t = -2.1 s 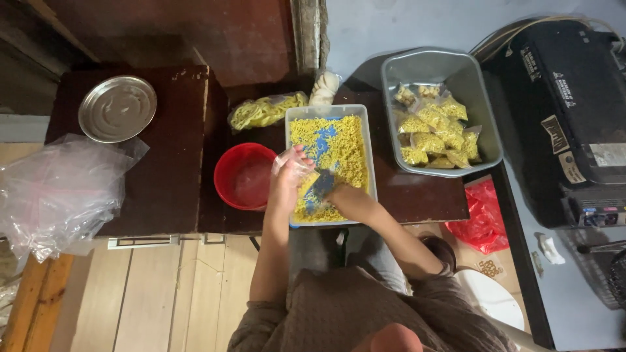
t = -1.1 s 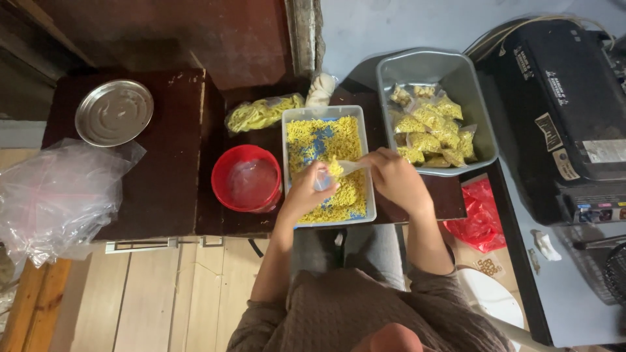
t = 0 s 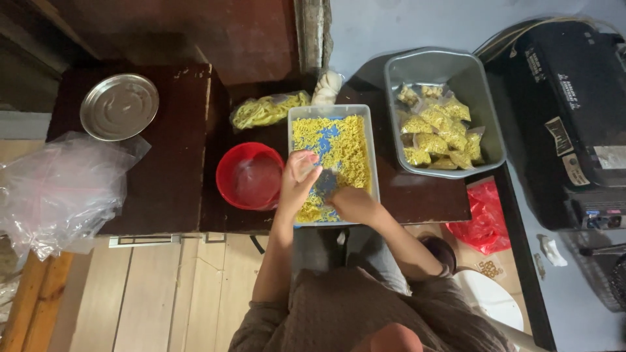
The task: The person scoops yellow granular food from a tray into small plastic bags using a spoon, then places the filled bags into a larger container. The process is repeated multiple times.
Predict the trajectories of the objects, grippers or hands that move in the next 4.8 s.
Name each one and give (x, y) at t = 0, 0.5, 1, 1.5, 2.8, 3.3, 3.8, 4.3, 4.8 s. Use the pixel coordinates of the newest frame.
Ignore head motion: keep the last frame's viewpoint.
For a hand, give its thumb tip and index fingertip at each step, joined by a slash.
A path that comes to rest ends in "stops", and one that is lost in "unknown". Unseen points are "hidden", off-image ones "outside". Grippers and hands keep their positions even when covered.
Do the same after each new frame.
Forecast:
clear plastic spoon: (324, 202) (353, 178) (348, 172) (348, 158) (327, 205) (353, 183) (350, 173) (355, 164) (359, 160)
small clear plastic bag: (304, 168) (313, 176) (325, 181) (318, 177) (296, 173) (312, 176) (324, 181) (321, 177) (317, 175)
left hand: (320, 170)/(312, 155) (330, 177)/(321, 163) (340, 186)/(331, 169) (333, 176)/(328, 162) (298, 164)/(294, 149) (326, 176)/(320, 164) (341, 186)/(330, 169) (336, 180)/(329, 164) (331, 175)/(321, 158)
right hand: (338, 206)/(328, 204) (370, 177)/(364, 173) (366, 170)/(358, 165) (369, 166)/(360, 156) (338, 206)/(328, 204) (371, 184)/(362, 178) (369, 173)/(359, 166) (375, 170)/(368, 161) (381, 167)/(373, 156)

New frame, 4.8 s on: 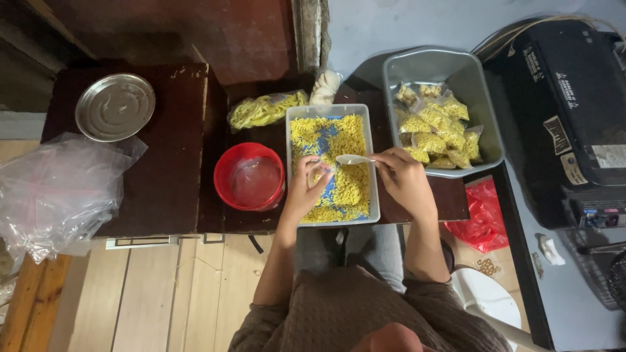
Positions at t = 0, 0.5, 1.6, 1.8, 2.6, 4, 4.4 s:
clear plastic spoon: (358, 159) (330, 205) (355, 168) (345, 171) (356, 165) (354, 175) (347, 171)
small clear plastic bag: (316, 175) (303, 171) (322, 181) (323, 180) (306, 177) (308, 177) (318, 179)
left hand: (330, 175)/(319, 158) (319, 170)/(314, 158) (336, 182)/(325, 168) (337, 182)/(325, 167) (313, 170)/(309, 156) (322, 173)/(313, 164) (326, 177)/(320, 163)
right hand: (379, 166)/(372, 155) (343, 201)/(337, 201) (378, 167)/(371, 162) (365, 171)/(357, 165) (378, 172)/(369, 163) (375, 174)/(365, 168) (365, 171)/(358, 164)

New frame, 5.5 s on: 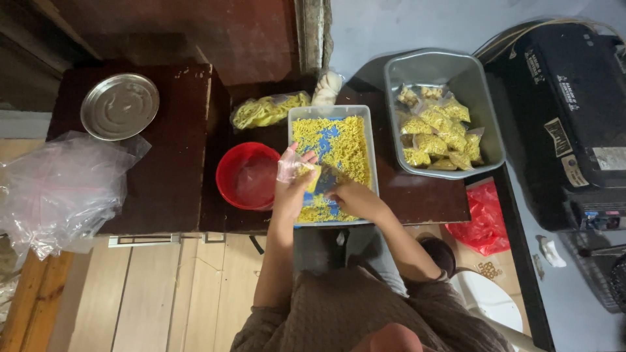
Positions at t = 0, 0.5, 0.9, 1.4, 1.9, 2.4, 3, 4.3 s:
clear plastic spoon: (327, 197) (330, 200) (356, 181) (336, 175) (346, 148) (320, 144) (328, 194) (342, 169)
small clear plastic bag: (300, 174) (299, 172) (307, 176) (321, 178) (306, 174) (306, 173) (305, 173) (318, 178)
left hand: (312, 172)/(297, 144) (313, 170)/(306, 156) (322, 172)/(314, 163) (327, 178)/(322, 162) (321, 172)/(317, 159) (314, 170)/(310, 157) (313, 171)/(307, 156) (330, 175)/(321, 164)
right hand: (339, 199)/(327, 196) (343, 198)/(335, 196) (376, 179)/(364, 175) (349, 179)/(346, 170) (366, 158)/(360, 147) (333, 160)/(325, 149) (337, 190)/(332, 191) (364, 185)/(357, 170)

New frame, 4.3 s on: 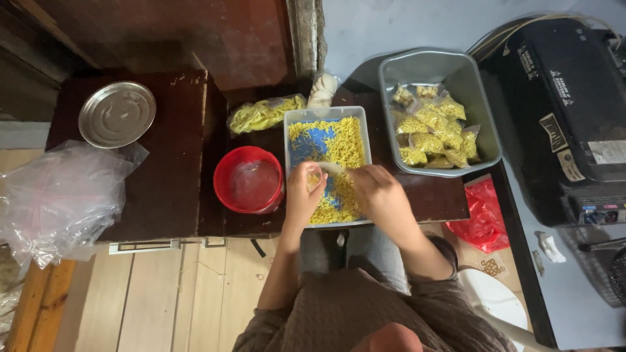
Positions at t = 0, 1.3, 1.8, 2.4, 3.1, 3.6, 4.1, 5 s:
clear plastic spoon: (336, 169) (344, 188) (337, 171) (349, 162) (329, 202) (350, 183) (341, 172) (345, 171)
small clear plastic bag: (314, 179) (303, 178) (319, 178) (309, 178) (296, 175) (305, 178) (314, 178) (310, 178)
left hand: (326, 175)/(316, 165) (317, 174)/(309, 162) (321, 181)/(314, 163) (321, 174)/(315, 164) (315, 177)/(301, 153) (320, 175)/(312, 164) (321, 181)/(314, 164) (317, 172)/(314, 159)
right hand: (359, 185)/(351, 170) (360, 183)/(352, 182) (352, 171)/(348, 163) (365, 171)/(363, 164) (338, 204)/(334, 203) (370, 183)/(361, 178) (363, 176)/(356, 168) (362, 180)/(355, 169)

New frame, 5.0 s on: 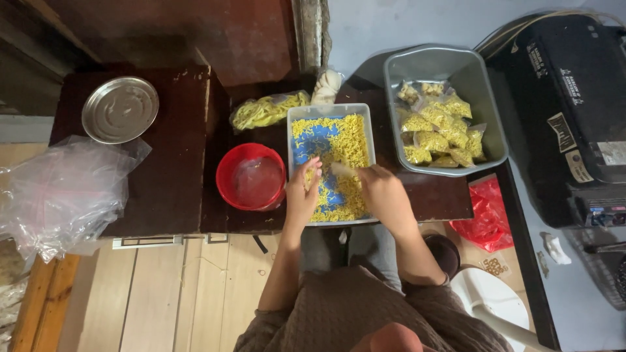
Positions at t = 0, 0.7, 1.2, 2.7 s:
clear plastic spoon: (346, 171) (328, 196) (351, 175) (335, 190)
right hand: (363, 180)/(357, 169) (339, 201)/(336, 199) (376, 176)/(367, 171) (345, 195)/(337, 190)

